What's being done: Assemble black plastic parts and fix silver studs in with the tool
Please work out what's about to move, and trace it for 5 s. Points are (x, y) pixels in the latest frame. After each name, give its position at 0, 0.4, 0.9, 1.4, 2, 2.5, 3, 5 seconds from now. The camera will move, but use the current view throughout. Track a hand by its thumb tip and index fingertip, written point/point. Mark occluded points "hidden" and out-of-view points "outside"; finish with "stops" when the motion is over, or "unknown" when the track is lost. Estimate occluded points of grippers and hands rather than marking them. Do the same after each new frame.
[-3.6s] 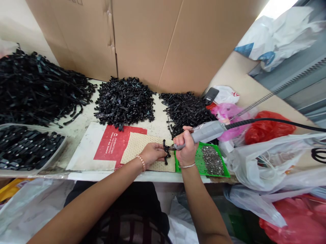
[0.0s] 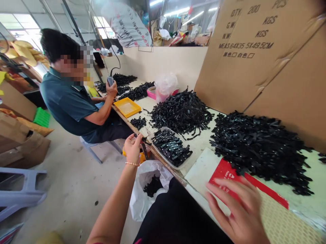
studded black plastic assembly: (144, 140) (151, 137) (157, 140) hidden hidden hidden hidden hidden
left hand: (142, 134)/(135, 134) (154, 136)/(149, 136) (154, 137)/(153, 134) (149, 138)/(150, 134) (153, 137)/(154, 135) (153, 136)/(155, 135) (153, 136)/(155, 136) (194, 131)/(192, 136)
right hand: (202, 179)/(195, 173) (170, 148)/(165, 144) (162, 147)/(160, 147) (164, 144)/(162, 140) (162, 145)/(161, 141) (163, 143)/(161, 142) (162, 143)/(161, 146) outside

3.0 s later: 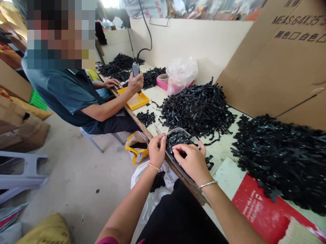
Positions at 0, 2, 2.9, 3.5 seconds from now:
black plastic link strip: hidden (221, 141) (280, 230) outside
left hand: (164, 138)/(166, 137) (216, 137)/(213, 143) outside/(275, 229) outside
right hand: (176, 149)/(173, 151) outside outside outside

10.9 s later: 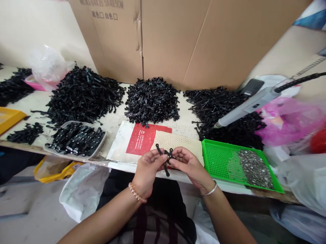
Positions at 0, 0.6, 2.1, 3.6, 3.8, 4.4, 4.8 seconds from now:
grey electric screwdriver: (248, 107) (248, 107) (264, 148) (253, 130) stops
black plastic link strip: (163, 160) (164, 159) (193, 155) stops
short black plastic link: (170, 155) (169, 153) (196, 154) stops
left hand: (170, 155)/(164, 151) (167, 154)/(167, 155) (203, 155)/(196, 154) (204, 155)/(197, 155) (204, 155)/(197, 156) stops
right hand: (170, 161)/(173, 155) (170, 159)/(172, 155) (231, 145)/(233, 142) (225, 127)/(224, 125) (224, 128)/(224, 126) stops

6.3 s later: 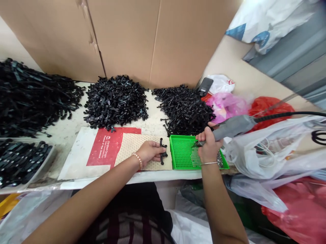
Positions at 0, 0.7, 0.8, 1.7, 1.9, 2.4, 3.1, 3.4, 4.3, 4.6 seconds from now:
grey electric screwdriver: (228, 129) (220, 129) (220, 129) (224, 130) (235, 137) (202, 133) (199, 135) (197, 135) (223, 131) (221, 131)
right hand: (206, 127)/(210, 125) (203, 129)/(205, 126) (203, 129)/(205, 126) (207, 128)/(211, 126) (209, 131)/(211, 126) (181, 134)/(183, 128) (178, 134)/(181, 130) (175, 136)/(177, 133) (206, 130)/(209, 127) (203, 131)/(205, 128)

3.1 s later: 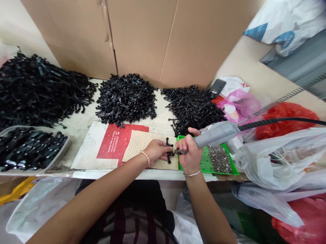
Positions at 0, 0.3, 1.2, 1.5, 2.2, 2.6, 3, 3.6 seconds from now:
grey electric screwdriver: (210, 137) (207, 137) (235, 135) (232, 135) (233, 135) (231, 135) (222, 131) (206, 128)
left hand: (176, 148)/(171, 150) (174, 149)/(171, 150) (173, 153)/(171, 150) stops
right hand: (188, 135)/(190, 131) (185, 136)/(186, 134) (216, 133)/(219, 131) (213, 134)/(215, 131) (213, 134)/(215, 132) (212, 134)/(214, 132) (202, 128)/(202, 125) (186, 127)/(187, 124)

